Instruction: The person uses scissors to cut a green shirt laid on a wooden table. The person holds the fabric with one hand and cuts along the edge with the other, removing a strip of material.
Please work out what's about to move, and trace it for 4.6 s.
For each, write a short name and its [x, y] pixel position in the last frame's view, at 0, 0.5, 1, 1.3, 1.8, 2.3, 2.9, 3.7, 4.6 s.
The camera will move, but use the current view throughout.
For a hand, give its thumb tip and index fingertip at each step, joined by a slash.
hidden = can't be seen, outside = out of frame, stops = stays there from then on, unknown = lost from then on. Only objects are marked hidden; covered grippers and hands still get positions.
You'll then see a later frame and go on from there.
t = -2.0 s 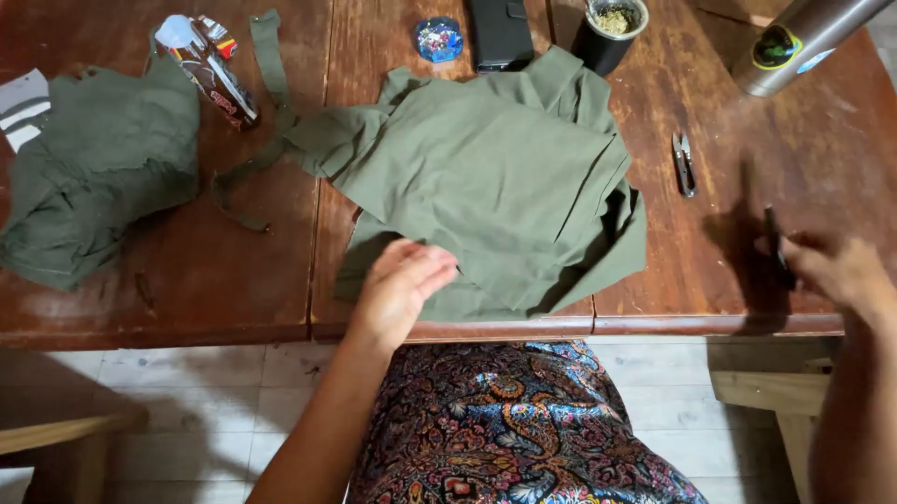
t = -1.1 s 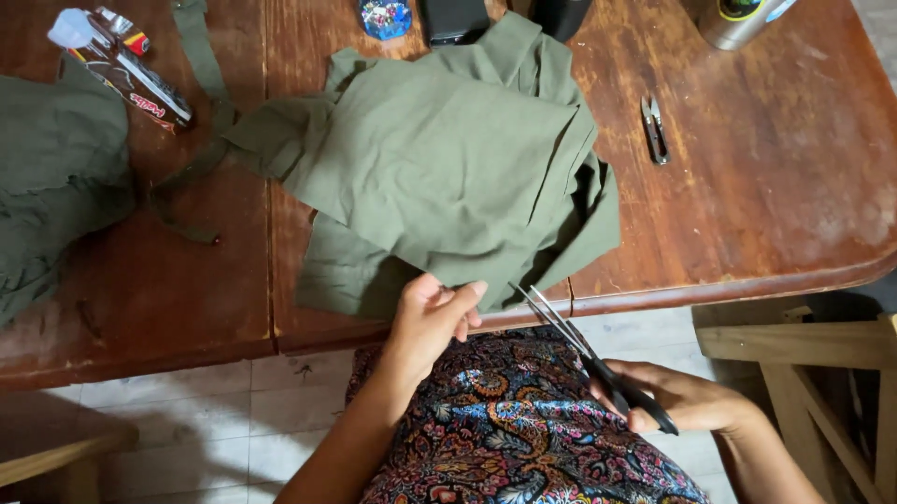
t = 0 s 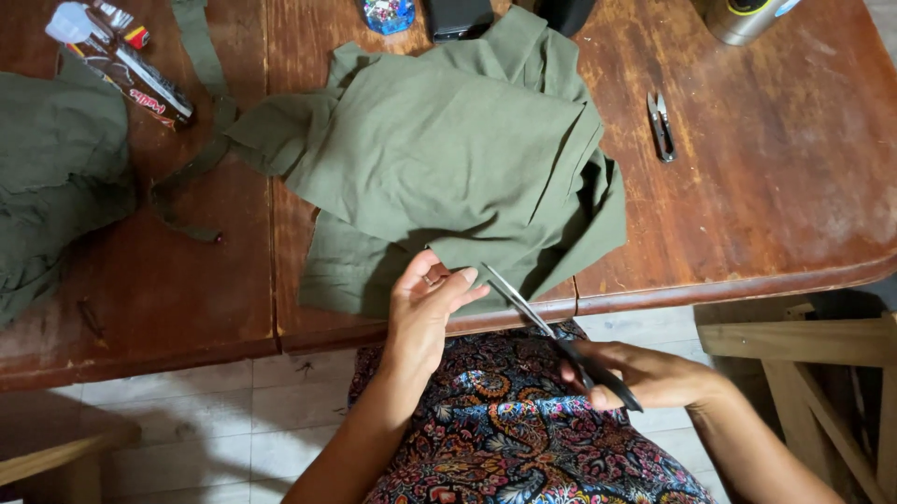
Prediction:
large black-handled scissors: [558, 340] [529, 321] [526, 325] [522, 322] [518, 322] [519, 322] [580, 368] [567, 355] [559, 345]
left hand: [470, 277]/[458, 254] [482, 284]/[465, 259] [486, 298]/[468, 264] [486, 296]/[466, 264] [487, 294]/[467, 268] [485, 295]/[466, 267] [460, 280]/[440, 294] [480, 294]/[451, 296] [485, 303]/[475, 285]
right hand: [587, 402]/[567, 393] [550, 368]/[534, 360] [544, 376]/[528, 364] [539, 377]/[524, 363] [533, 368]/[523, 362] [533, 368]/[524, 366] [630, 424]/[592, 412] [588, 418]/[590, 399] [557, 391]/[577, 381]

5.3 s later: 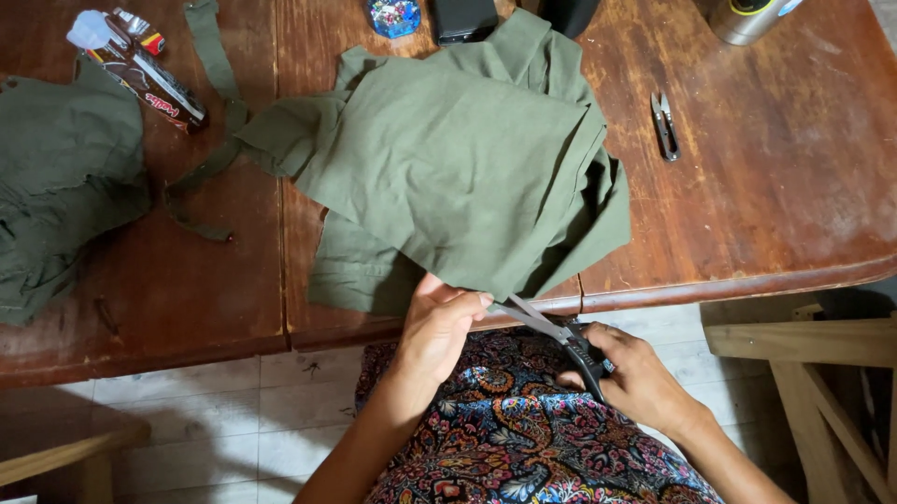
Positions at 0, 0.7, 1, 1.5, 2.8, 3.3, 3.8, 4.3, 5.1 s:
large black-handled scissors: [566, 336] [570, 335] [568, 329] [567, 334] [576, 338] [564, 333] [566, 334] [547, 337] [535, 333]
left hand: [486, 301]/[472, 286] [497, 307]/[461, 321] [491, 307]/[459, 328] [497, 313]/[478, 323] [504, 310]/[490, 323] [504, 311]/[504, 309] [496, 311]/[482, 286] [474, 305]/[464, 300] [476, 298]/[465, 298]
right hand: [561, 382]/[583, 362] [569, 379]/[577, 349] [570, 375]/[584, 344] [567, 383]/[597, 371] [582, 383]/[600, 369] [568, 381]/[590, 370] [569, 380]/[593, 375] [572, 386]/[564, 378] [549, 375]/[566, 373]

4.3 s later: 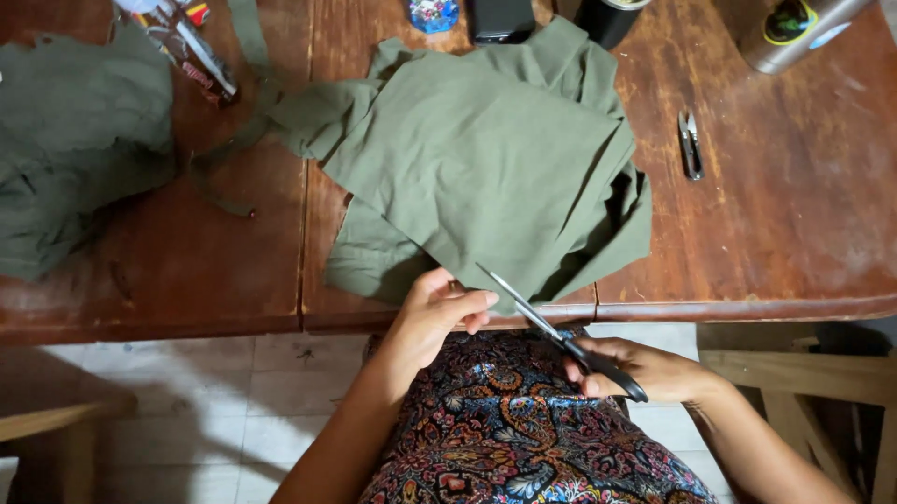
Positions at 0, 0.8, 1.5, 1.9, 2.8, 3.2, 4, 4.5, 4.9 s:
large black-handled scissors: [561, 340] [550, 335] [556, 336] [541, 326] [516, 303] [518, 309] [518, 309] [518, 310] [559, 327]
left hand: [493, 301]/[483, 296] [496, 296]/[484, 295] [458, 272]/[420, 281] [454, 267]/[426, 261] [459, 270]/[453, 237] [462, 268]/[457, 237] [462, 268]/[457, 237] [463, 267]/[456, 241] [453, 265]/[445, 253]
right hand: [583, 390]/[574, 382] [562, 377]/[578, 378] [570, 383]/[586, 382] [560, 376]/[558, 376] [530, 351]/[533, 356] [525, 360]/[538, 366] [523, 355]/[537, 363] [526, 354]/[542, 362] [592, 389]/[578, 366]

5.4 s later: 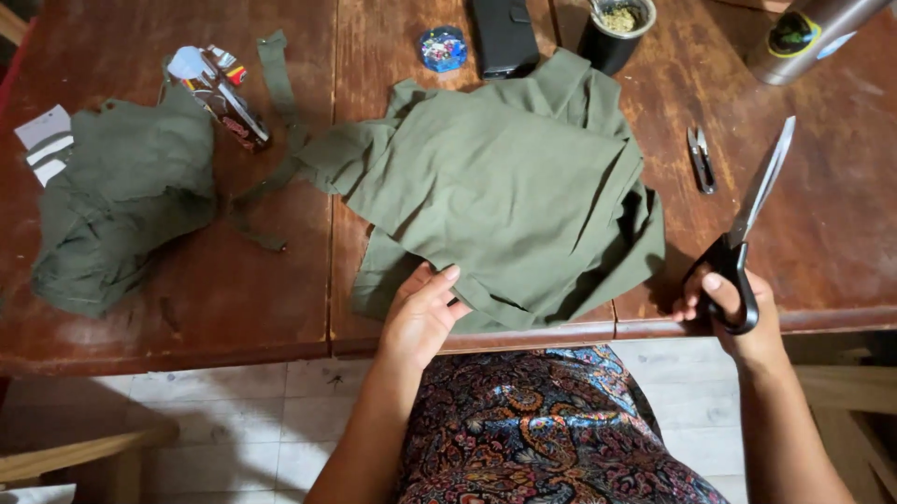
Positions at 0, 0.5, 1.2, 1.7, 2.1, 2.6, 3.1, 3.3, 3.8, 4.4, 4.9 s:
left hand: [457, 276]/[442, 272] [459, 302]/[451, 286] stops

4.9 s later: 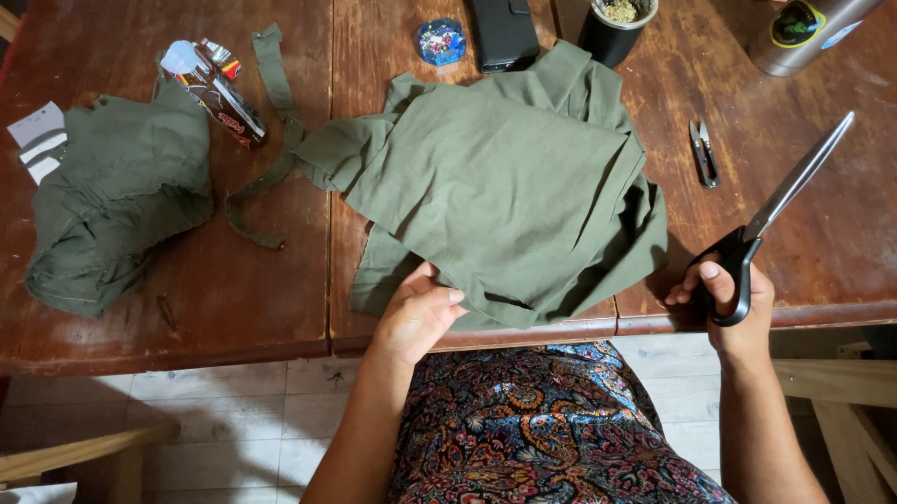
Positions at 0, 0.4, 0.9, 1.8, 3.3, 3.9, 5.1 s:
left hand: [460, 296]/[452, 278] [461, 297]/[449, 281] [460, 296]/[450, 282] [460, 296]/[459, 270] [460, 296]/[456, 271] [460, 297]/[458, 269] [445, 284]/[437, 262]

